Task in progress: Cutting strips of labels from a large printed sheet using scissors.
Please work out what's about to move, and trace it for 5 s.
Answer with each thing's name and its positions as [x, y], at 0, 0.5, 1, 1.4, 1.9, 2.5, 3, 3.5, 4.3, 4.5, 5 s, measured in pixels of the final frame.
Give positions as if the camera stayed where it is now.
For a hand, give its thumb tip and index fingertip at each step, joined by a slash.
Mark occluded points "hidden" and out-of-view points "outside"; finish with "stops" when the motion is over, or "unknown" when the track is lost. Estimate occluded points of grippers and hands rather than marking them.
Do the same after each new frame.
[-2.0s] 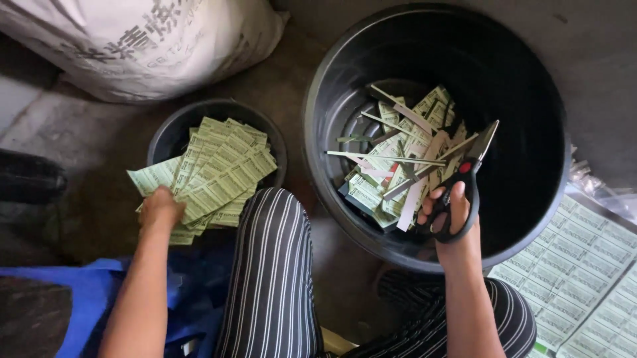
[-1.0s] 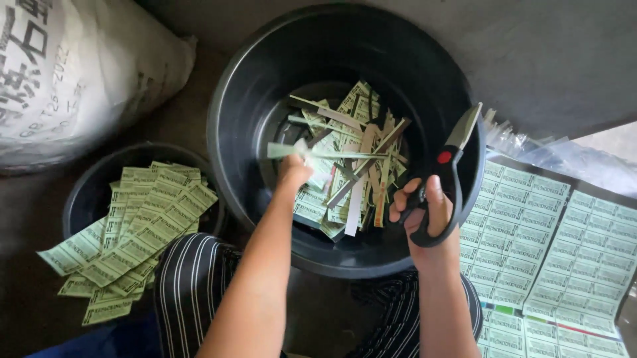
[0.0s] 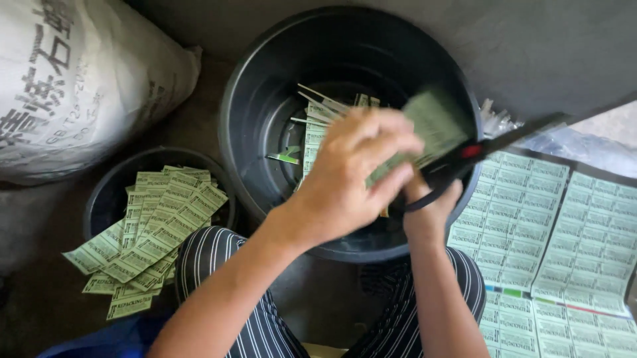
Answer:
black scissors with red pivot: [472, 155] [478, 158] [385, 159] [345, 177] [347, 175] [346, 176] [352, 171] [384, 155] [450, 170] [439, 165] [420, 156]
label strip with green end: [423, 134] [332, 115] [224, 111] [197, 120] [203, 122] [204, 123] [218, 120] [246, 95] [356, 177] [347, 194] [275, 128]
left hand: [412, 167]/[416, 150] [362, 166]/[360, 164] [331, 116]/[328, 116] [317, 119]/[317, 123] [320, 123]/[312, 119] [320, 118]/[310, 110] [329, 132]/[320, 127] [345, 142]/[330, 123] [419, 213]/[392, 146] [404, 193]/[403, 159] [360, 168]/[352, 181]
right hand: [404, 158]/[413, 143] [430, 141]/[438, 158] [378, 177]/[355, 175] [356, 192]/[327, 205] [357, 189]/[331, 204] [351, 188]/[331, 208] [356, 183]/[339, 206] [374, 163]/[358, 186] [395, 166]/[409, 170] [386, 167]/[402, 169] [370, 169]/[373, 176]

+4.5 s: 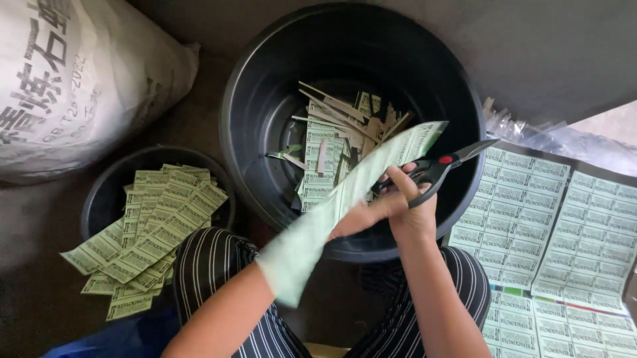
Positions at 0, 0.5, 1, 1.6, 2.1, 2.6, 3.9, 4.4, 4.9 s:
black scissors with red pivot: [442, 165] [424, 156] [342, 178] [348, 176] [368, 169] [401, 160] [436, 154] [418, 153] [441, 146]
label strip with green end: [348, 194] [275, 127] [200, 112] [214, 116] [244, 110] [80, 107] [155, 222] stops
label strip with blue end: hidden hidden hidden hidden hidden [308, 168] [323, 159] [302, 85] [275, 103]
left hand: [409, 194]/[406, 160] [363, 168]/[354, 181] [317, 125]/[314, 129] [328, 125]/[327, 144] [343, 156]/[339, 181] [152, 166]/[126, 142] [306, 148]/[304, 148] [287, 91]/[281, 93] [347, 159]/[341, 153]
right hand: [388, 167]/[404, 169] [372, 169]/[376, 176] [349, 194]/[324, 202] [350, 188]/[334, 211] [368, 174]/[343, 194] [404, 169]/[376, 186] [430, 161]/[403, 177] [377, 169]/[385, 177] [399, 157]/[403, 158]

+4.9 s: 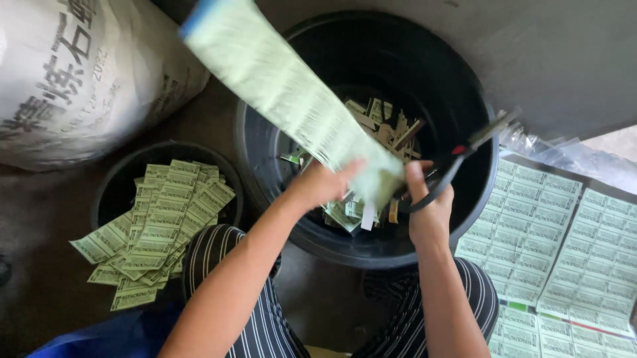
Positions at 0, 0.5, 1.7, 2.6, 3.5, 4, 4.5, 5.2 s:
black scissors with red pivot: [456, 155] [358, 180] [378, 172] [491, 154] [405, 163] [364, 173] [370, 172] [369, 174]
label strip with blue end: [297, 104] [215, 115] [264, 110] [401, 177] [302, 143] [223, 92] [234, 102] [236, 104]
left hand: [361, 164]/[354, 157] [312, 113]/[305, 115] [336, 128]/[337, 146] [336, 234]/[320, 226] [362, 131]/[358, 142] [321, 132]/[316, 140] [331, 126]/[325, 146] [347, 139]/[337, 168]
right hand: [412, 164]/[416, 166] [374, 198]/[338, 207] [380, 180]/[351, 197] [457, 154]/[449, 157] [373, 180]/[366, 191] [380, 192]/[347, 191] [374, 188]/[353, 207] [376, 187]/[354, 206]

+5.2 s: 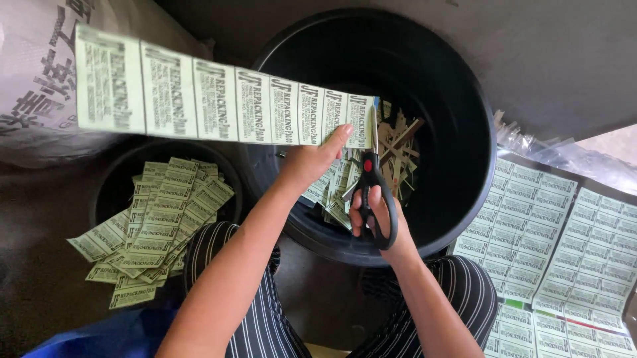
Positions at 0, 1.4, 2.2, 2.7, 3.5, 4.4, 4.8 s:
black scissors with red pivot: [369, 173] [416, 163] [462, 161] [487, 157] [363, 185] [367, 183] [373, 180]
label strip with blue end: [237, 103] [163, 222] stops
label strip with dark border: hidden [315, 166] [311, 126] [331, 198] [214, 118] [221, 114] [245, 117]
left hand: [347, 138]/[337, 167] [288, 119]/[284, 108] [304, 120]/[306, 112] [325, 176]/[339, 177] [330, 119]/[324, 123] [342, 127]/[339, 139] [358, 131]/[347, 127]
right hand: [376, 186]/[354, 205] [413, 173]/[391, 189] [426, 175]/[424, 179] [426, 176]/[444, 175] [372, 202]/[344, 209] [374, 197]/[352, 214] [380, 190]/[357, 212]

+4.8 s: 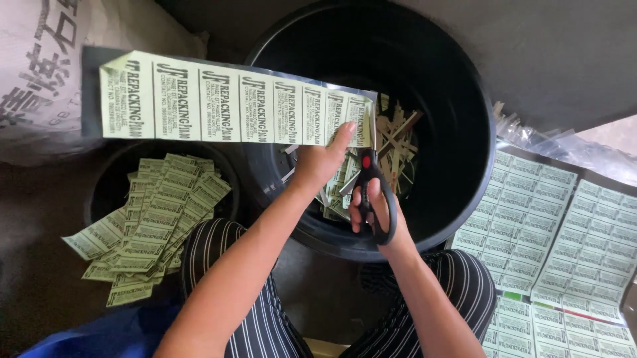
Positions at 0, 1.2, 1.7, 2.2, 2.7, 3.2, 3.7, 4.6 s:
black scissors with red pivot: [368, 170] [345, 182] [349, 182] [353, 179] [361, 175] [369, 169] [367, 174] [370, 177]
label strip with dark border: [237, 105] [321, 45] [345, 45] [332, 46] [345, 51] [356, 58] [332, 76] [340, 105]
left hand: [353, 120]/[342, 117] [327, 88]/[318, 85] [336, 95]/[326, 89] [333, 94]/[325, 85] [344, 105]/[340, 107] [354, 115]/[350, 116] [343, 95]/[329, 95] [345, 110]/[330, 117]
right hand: [375, 180]/[353, 202] [350, 196]/[329, 205] [359, 195]/[329, 208] [358, 192]/[337, 213] [366, 187]/[343, 208] [372, 177]/[352, 201] [362, 187]/[346, 211] [374, 184]/[345, 213]

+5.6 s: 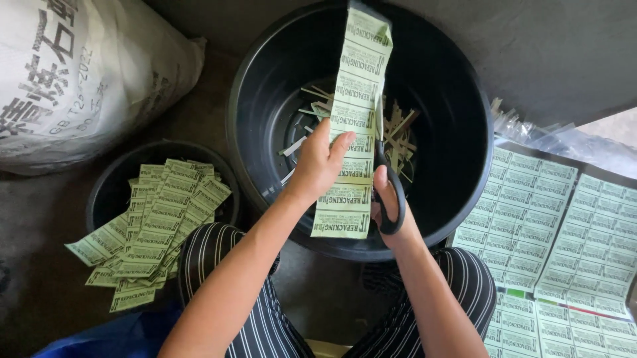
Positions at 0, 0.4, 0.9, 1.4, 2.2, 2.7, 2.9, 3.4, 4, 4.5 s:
black scissors with red pivot: [381, 159] [356, 174] [367, 174] [378, 167] [361, 166] [364, 167] [366, 166] [413, 144] [446, 156] [352, 172]
label strip with dark border: [354, 124] [325, 148] [340, 162] [349, 175] [332, 197] [338, 207] [336, 209] [312, 235] [319, 160] [215, 132]
left hand: [359, 128]/[350, 132] [332, 98]/[322, 113] [336, 112]/[326, 135] [347, 127]/[337, 146] [340, 110]/[326, 125] [337, 113]/[332, 124] [343, 118]/[338, 126] [360, 156]/[347, 163] [406, 178]/[403, 147] [334, 108]/[313, 88]
right hand: [377, 150]/[342, 179] [361, 185]/[346, 216] [356, 174]/[326, 177] [366, 167]/[337, 171] [354, 155]/[338, 158] [354, 159]/[327, 175] [356, 160]/[327, 170] [380, 159]/[373, 186] [397, 149]/[391, 167] [355, 191]/[333, 194]

